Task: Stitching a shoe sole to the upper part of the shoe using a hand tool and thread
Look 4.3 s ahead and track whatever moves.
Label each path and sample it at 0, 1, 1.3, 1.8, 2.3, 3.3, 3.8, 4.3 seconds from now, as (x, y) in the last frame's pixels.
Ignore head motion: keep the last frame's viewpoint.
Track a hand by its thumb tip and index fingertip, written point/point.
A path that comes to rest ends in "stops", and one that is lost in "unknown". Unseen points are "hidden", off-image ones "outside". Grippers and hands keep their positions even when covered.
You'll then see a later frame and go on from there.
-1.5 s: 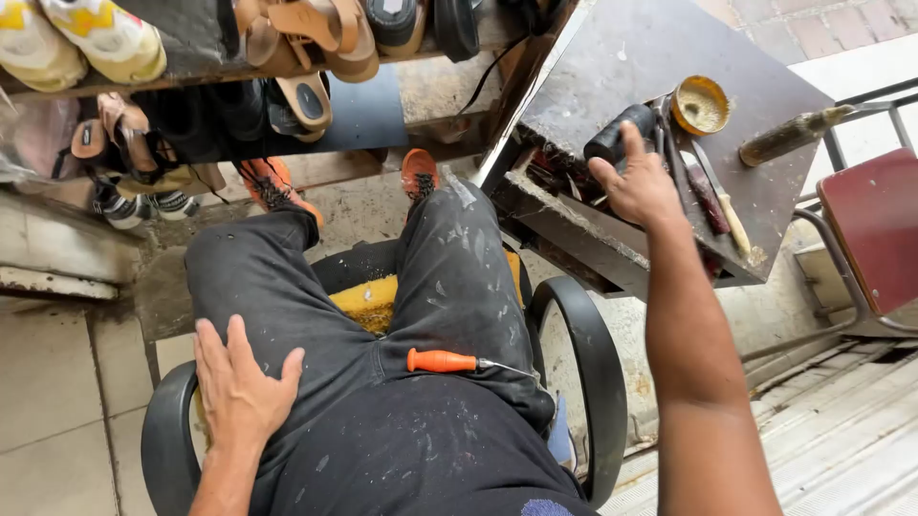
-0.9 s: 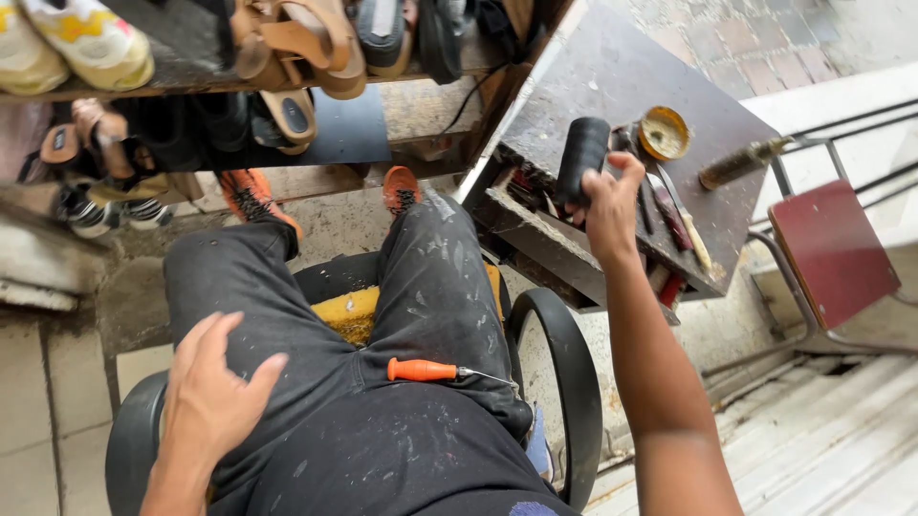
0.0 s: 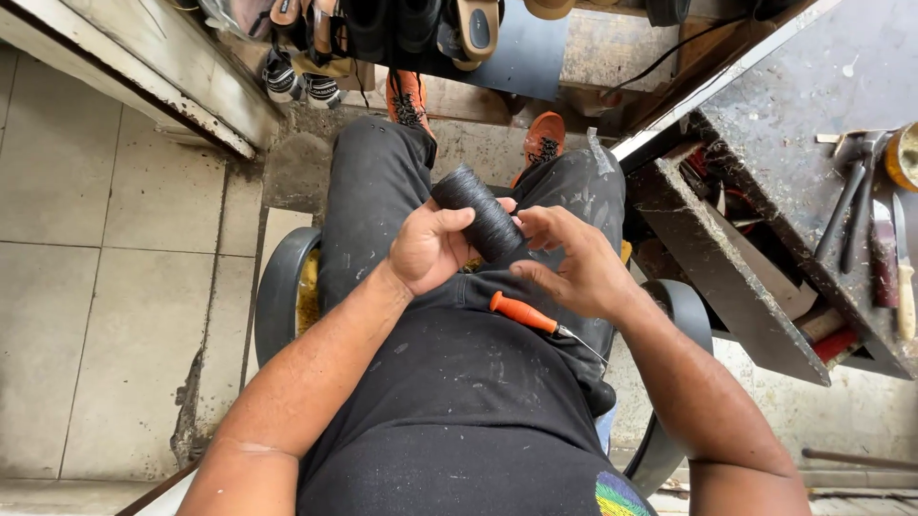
spool of black thread: (479, 215) (485, 218) (491, 223) (505, 228) (515, 235) (374, 307) (362, 298) (376, 213)
left hand: (476, 213)/(483, 194) (482, 214)/(476, 185) (503, 225)/(485, 193) (512, 254)/(500, 197) (515, 264)/(504, 202) (372, 329)/(401, 265) (348, 289)/(380, 223) (344, 150)/(347, 141)
right hand: (513, 272)/(519, 213) (506, 241)/(515, 214) (518, 238)/(529, 213) (542, 246)/(549, 226) (580, 234)/(609, 217) unknown

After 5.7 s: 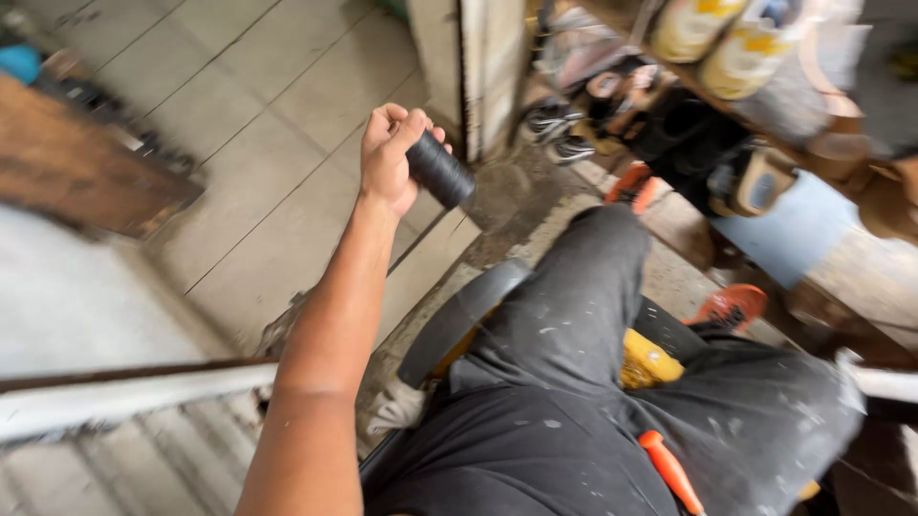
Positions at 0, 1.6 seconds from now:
spool of black thread: (438, 169) (387, 186)
left hand: (423, 112)/(404, 119) (370, 144)/(344, 149)
right hand: (765, 393)/(804, 280) (682, 356)/(681, 238)

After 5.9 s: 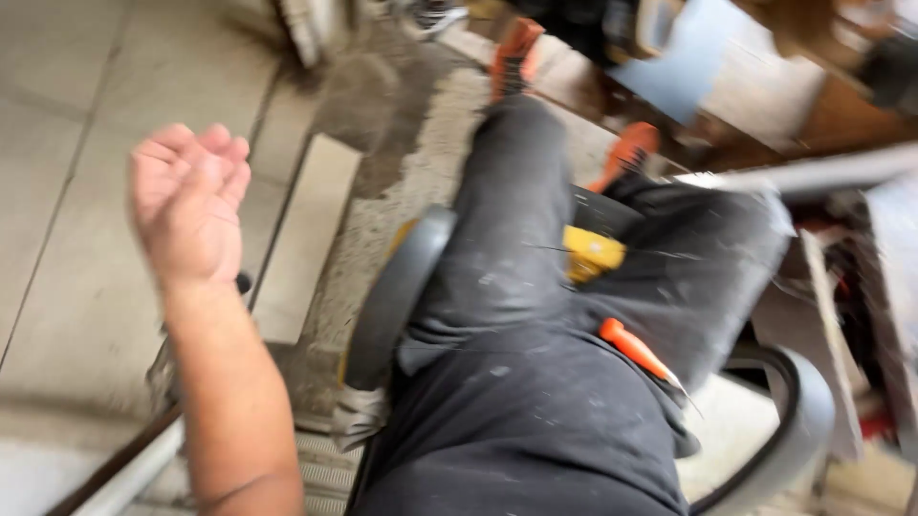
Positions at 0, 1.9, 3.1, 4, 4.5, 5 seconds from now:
right hand: (783, 59)/(789, 87) (867, 434)/(856, 418) (911, 431)/(886, 428) (904, 472)/(874, 464) outside outside

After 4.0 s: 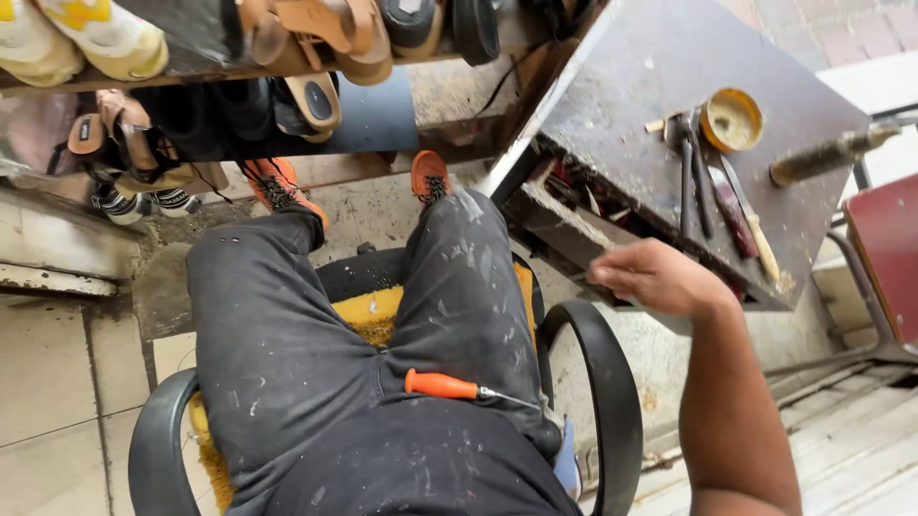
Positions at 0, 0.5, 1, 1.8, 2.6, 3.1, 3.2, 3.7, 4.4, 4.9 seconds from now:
orange-handled stitching awl: (450, 387) (450, 387) (450, 387) (450, 387) (545, 358) (481, 368) (486, 365) (437, 342) (418, 327) (456, 314)
black shoe with gray rubber sole: (475, 29) (475, 29) (507, 24) (418, 258) (389, 258) (367, 266) (365, 268) (353, 271) (352, 272) (380, 270)
right hand: (596, 276)/(587, 285) (464, 53)/(496, 14) (488, 66)/(521, 54) (456, 343)/(455, 306) (528, 375)/(514, 344) (487, 424)/(477, 394) (487, 395)/(483, 385) (438, 360)/(436, 315) (421, 339)/(417, 302) (457, 328)/(444, 297)

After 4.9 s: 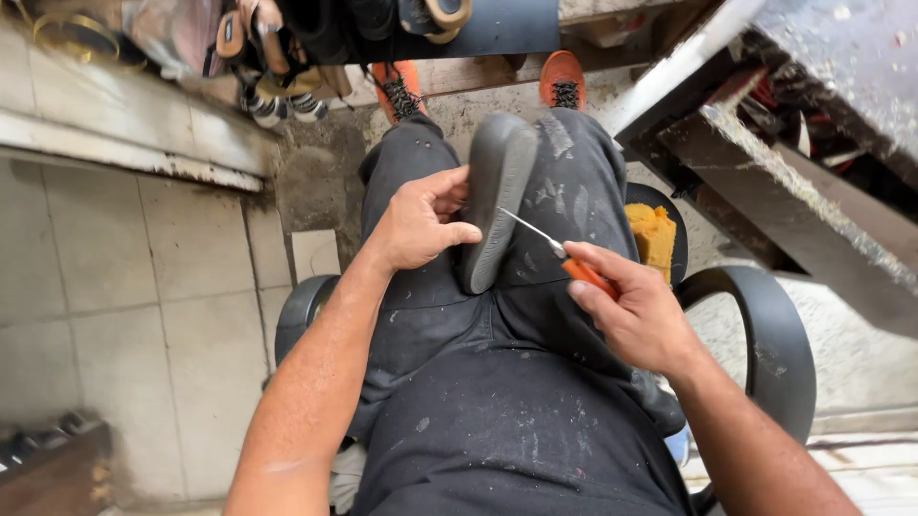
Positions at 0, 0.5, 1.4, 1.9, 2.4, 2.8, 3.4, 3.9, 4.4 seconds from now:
orange-handled stitching awl: (577, 267) (596, 291) (554, 265) (539, 270) (540, 256) (557, 247) (589, 267) (590, 280) (560, 265)
black shoe with gray rubber sole: (493, 201) (511, 203) (486, 201) (485, 202) (484, 201) (493, 205) (506, 204) (503, 223) (500, 226)
left hand: (490, 238)/(487, 167) (495, 250)/(504, 187) (481, 214)/(478, 176) (482, 214)/(478, 176) (484, 216)/(478, 175) (490, 215)/(487, 177) (494, 255)/(504, 189) (479, 263)/(519, 177) (482, 274)/(518, 183)
right hand: (577, 286)/(567, 248) (615, 305)/(606, 262) (552, 281)/(544, 247) (540, 287)/(535, 254) (546, 279)/(542, 250) (565, 269)/(556, 243) (602, 282)/(587, 246) (632, 303)/(611, 264) (606, 294)/(592, 258)

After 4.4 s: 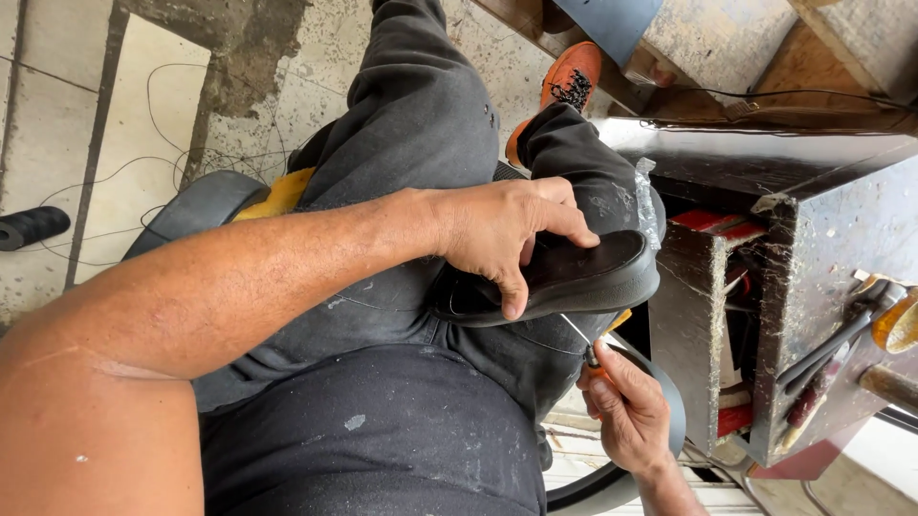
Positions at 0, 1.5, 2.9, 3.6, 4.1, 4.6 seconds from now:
orange-handled stitching awl: (595, 360) (580, 346) (574, 334) (599, 335) hidden hidden
black shoe with gray rubber sole: (552, 281) (550, 277) (550, 270) (585, 289) (610, 344) (604, 333)
left hand: (506, 323)/(594, 246) (505, 315)/(590, 242) (499, 310)/(580, 236) (538, 329)/(607, 249) (561, 375)/(633, 312) (562, 373)/(623, 298)
right hand: (599, 387)/(600, 344) (572, 354)/(565, 308) (567, 345)/(563, 302) (594, 350)/(589, 331) (571, 366)/(577, 350) (584, 357)/(599, 342)

